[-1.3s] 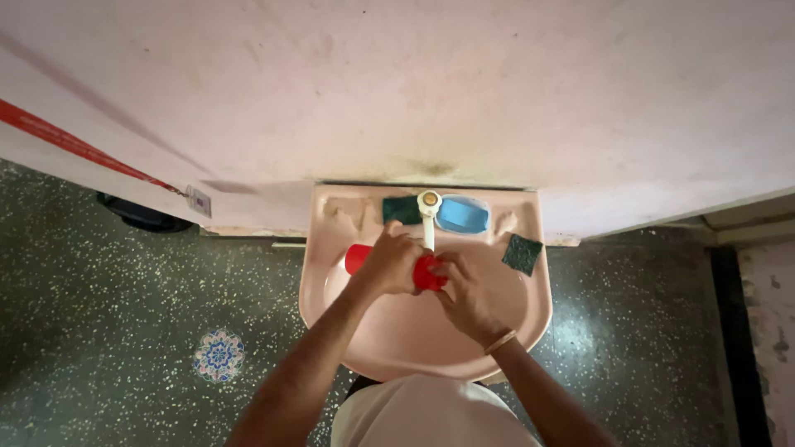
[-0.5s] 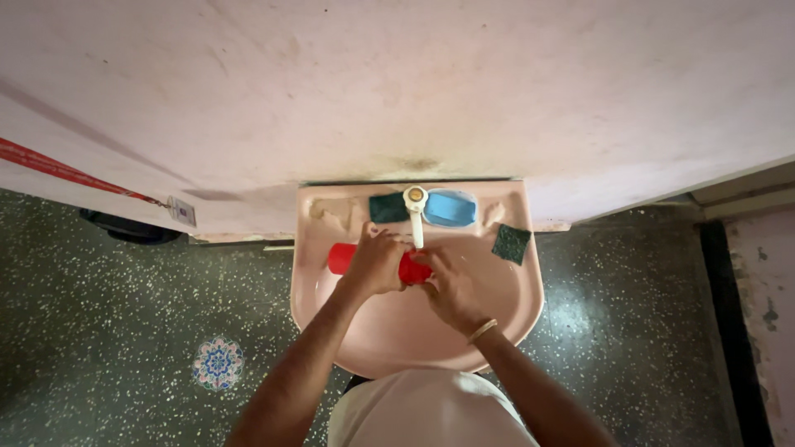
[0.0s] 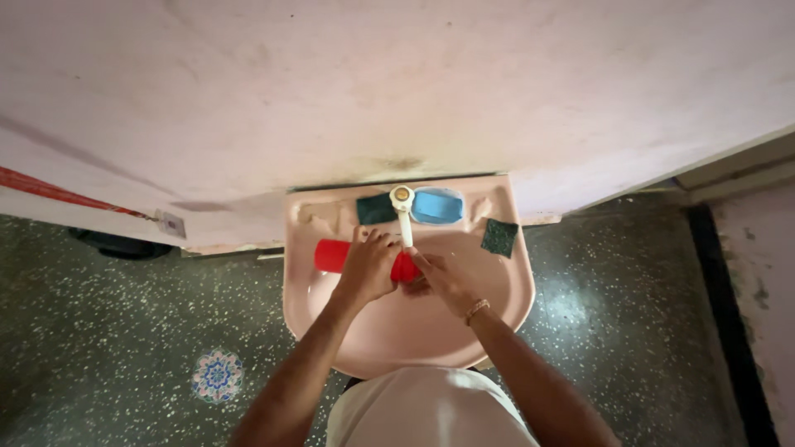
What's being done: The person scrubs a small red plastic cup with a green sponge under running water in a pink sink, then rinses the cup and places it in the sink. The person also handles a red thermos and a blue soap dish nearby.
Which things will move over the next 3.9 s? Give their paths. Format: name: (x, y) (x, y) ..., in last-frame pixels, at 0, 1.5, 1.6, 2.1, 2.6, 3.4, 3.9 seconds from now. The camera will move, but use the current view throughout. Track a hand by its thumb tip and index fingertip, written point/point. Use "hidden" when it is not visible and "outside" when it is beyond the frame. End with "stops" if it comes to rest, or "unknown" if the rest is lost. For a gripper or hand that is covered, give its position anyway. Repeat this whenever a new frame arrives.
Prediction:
red thermos bottle: (348, 260) (318, 228) (311, 222) (318, 214) (321, 207) stops
small red cup-like cap: (406, 267) (429, 270) (424, 274) (423, 279) (413, 272) (339, 255) (350, 254)
dark green scouring sponge: (375, 209) (375, 209) (375, 209) (375, 209) (375, 209) (378, 211) (385, 256)
left hand: (393, 276)/(400, 251) (346, 247)/(355, 215) (337, 235)/(347, 207) (355, 232)/(353, 189) (379, 238)/(370, 232) (330, 232)/(340, 237) (345, 234)/(356, 236)
right hand: (417, 253)/(406, 268) (419, 282)/(426, 257) (415, 287)/(425, 262) (413, 289)/(427, 266) (408, 287)/(419, 260) (384, 233)/(379, 216) (399, 263)/(398, 255)

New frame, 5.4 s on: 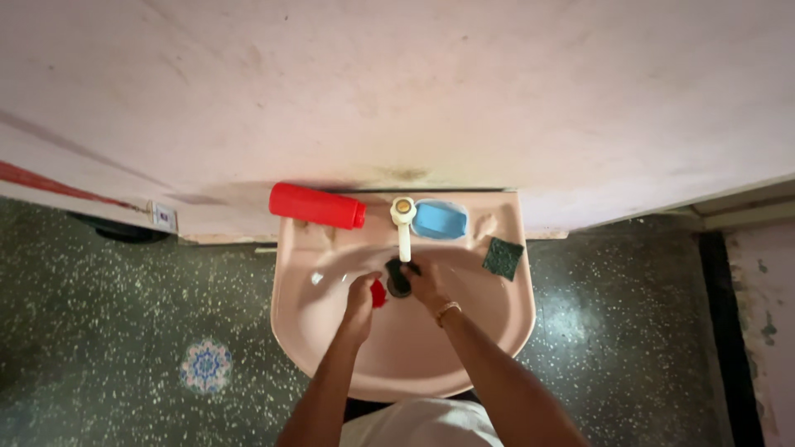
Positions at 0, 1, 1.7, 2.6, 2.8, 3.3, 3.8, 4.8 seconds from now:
small red cup-like cap: (378, 293) (382, 287) (395, 294) (385, 303) (381, 296) (393, 278) (388, 287) (391, 276)
dark green scouring sponge: (397, 274) (415, 291) (406, 288) (388, 277) (392, 288) (416, 296) (401, 293) (411, 274)
left hand: (373, 271)/(382, 276) (397, 277)/(371, 259) (394, 274)/(388, 278) (378, 260)/(392, 283) (375, 267)/(388, 282) (385, 261)/(387, 263) (383, 260)/(388, 275) (383, 263)/(391, 270)
right hand: (400, 265)/(395, 254) (421, 279)/(418, 272) (405, 289)/(396, 277) (392, 287)/(390, 274) (394, 290)/(386, 276) (412, 282)/(406, 278) (398, 282)/(399, 275) (405, 265)/(403, 262)

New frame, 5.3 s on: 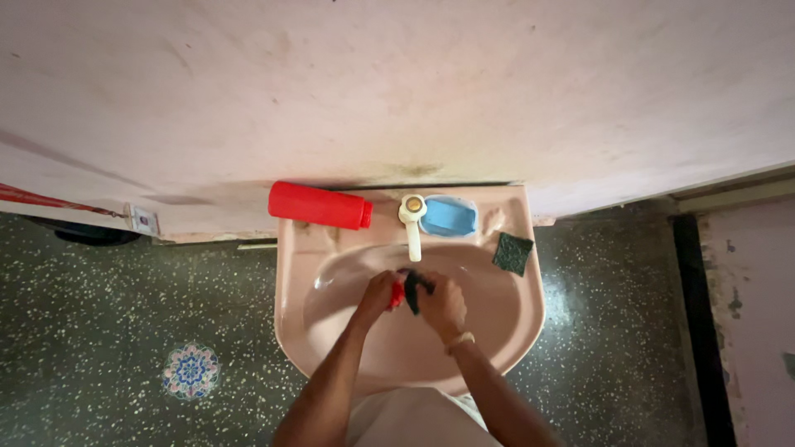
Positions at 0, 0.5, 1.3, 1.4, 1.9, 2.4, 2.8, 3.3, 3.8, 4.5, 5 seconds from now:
small red cup-like cap: (396, 293) (402, 295) (413, 271) (414, 270) (411, 277) (424, 283) (420, 298) (410, 286) (410, 298) (409, 285) (409, 279)
dark green scouring sponge: (416, 289) (387, 225) stops
worn green scouring sponge: (512, 253) (512, 253) (504, 250) (511, 249) (461, 209) (434, 220) (435, 223) (449, 252) (421, 284) (423, 282) (426, 279)
left hand: (395, 273)/(403, 284) (411, 269)/(415, 281) (403, 252)/(416, 267) (404, 249)/(418, 268) (407, 257)/(411, 275) (424, 260)/(422, 281) (431, 283)/(422, 288) (411, 287)/(415, 281) (405, 283)/(413, 283) (399, 276)/(406, 278) (396, 276)/(404, 270)
right hand: (421, 288)/(423, 278) (389, 235)/(392, 206) (492, 237)/(497, 229) (494, 270)/(510, 241) (469, 219)/(455, 204) (443, 224)/(430, 213) (448, 226)/(433, 218) (462, 260)/(458, 253) (441, 304)/(431, 295) (442, 308)/(431, 288) (444, 303)/(435, 280)

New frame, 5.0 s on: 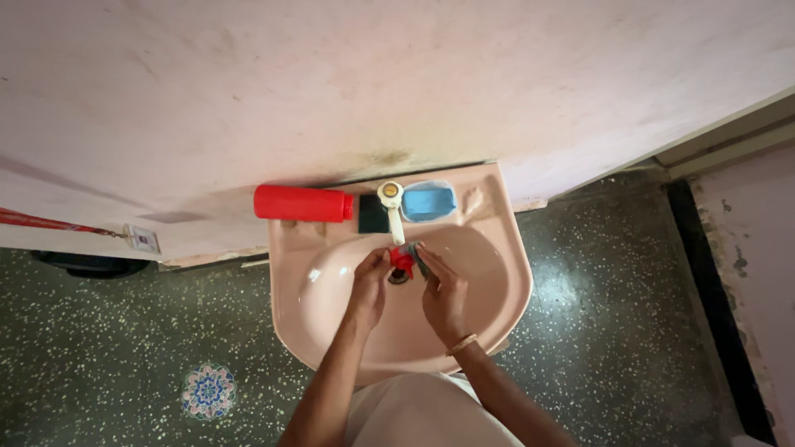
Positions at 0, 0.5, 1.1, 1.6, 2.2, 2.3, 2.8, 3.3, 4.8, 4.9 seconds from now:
small red cup-like cap: (401, 258) (407, 256) (418, 268) (403, 269) (404, 291) (401, 296) (389, 285) (385, 282) (419, 281) (424, 281)
worn green scouring sponge: (420, 260) (427, 266) (432, 265) (431, 270) (418, 285) (417, 288) (410, 281) (404, 281) (446, 278) (446, 278)
left hand: (388, 257)/(396, 251) (390, 254)/(397, 252) (410, 257)/(407, 269) (397, 252)/(406, 258) (401, 264)/(414, 278) (402, 268)/(413, 281) (387, 258)/(395, 286) (382, 256)/(395, 281) (407, 266)/(424, 271) (410, 269)/(425, 281)
right hand: (433, 274)/(422, 250) (435, 267)/(431, 254) (441, 269)/(428, 253) (441, 272)/(435, 256) (427, 291)/(418, 276) (424, 291)/(417, 278) (401, 218)/(379, 194) (395, 190)/(386, 187) (447, 277)/(439, 264) (450, 280)/(439, 266)

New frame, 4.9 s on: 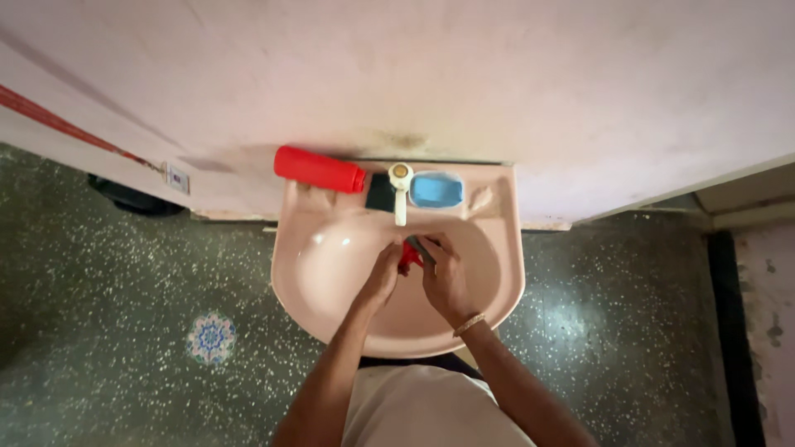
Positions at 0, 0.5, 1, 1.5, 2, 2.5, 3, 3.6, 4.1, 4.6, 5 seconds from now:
small red cup-like cap: (409, 255) (408, 244) (395, 250) (390, 252) (389, 249) (389, 240) (391, 247) (390, 250) (390, 239) stops
worn green scouring sponge: (421, 250) (429, 243) (397, 241) (391, 240) (399, 252) (400, 245) (401, 248) (393, 244) (391, 243) (411, 239) (409, 238)
left hand: (397, 240)/(410, 255) (393, 234)/(408, 244) (389, 232)/(400, 254) (383, 230)/(396, 257) (386, 229)/(393, 258) (384, 223)/(399, 239) (388, 226)/(400, 248) (388, 226)/(394, 253) (384, 221)/(393, 243) (385, 217)/(396, 232) (384, 217)/(395, 235)
right hand: (425, 253)/(416, 236) (424, 243)/(421, 237) (406, 246)/(392, 232) (406, 251)/(391, 236) (391, 246)/(392, 239) (394, 244)/(399, 235) (396, 242)/(395, 239) (399, 248)/(393, 250) (398, 246)/(390, 245) (401, 234)/(402, 233) (400, 233)/(398, 231)

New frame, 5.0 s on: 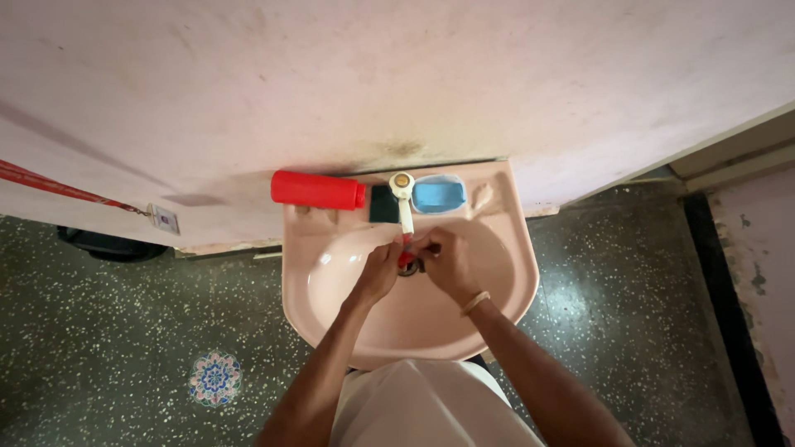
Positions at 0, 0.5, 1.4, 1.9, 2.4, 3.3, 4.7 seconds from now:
worn green scouring sponge: (427, 252) (434, 249) (417, 255) (410, 252) (429, 248) (425, 253) (429, 247)
left hand: (398, 235)/(410, 251) (400, 236)/(416, 233) (399, 232)/(412, 255) (395, 230)/(408, 253) (402, 228)/(410, 244) (406, 229)/(415, 239) (399, 226)/(411, 248)
right hand: (417, 249)/(416, 247) (414, 255)/(424, 243) (416, 273)/(402, 258) (412, 259)/(404, 247) (420, 244)/(419, 239) (418, 248)/(428, 244) (422, 248)/(419, 238)

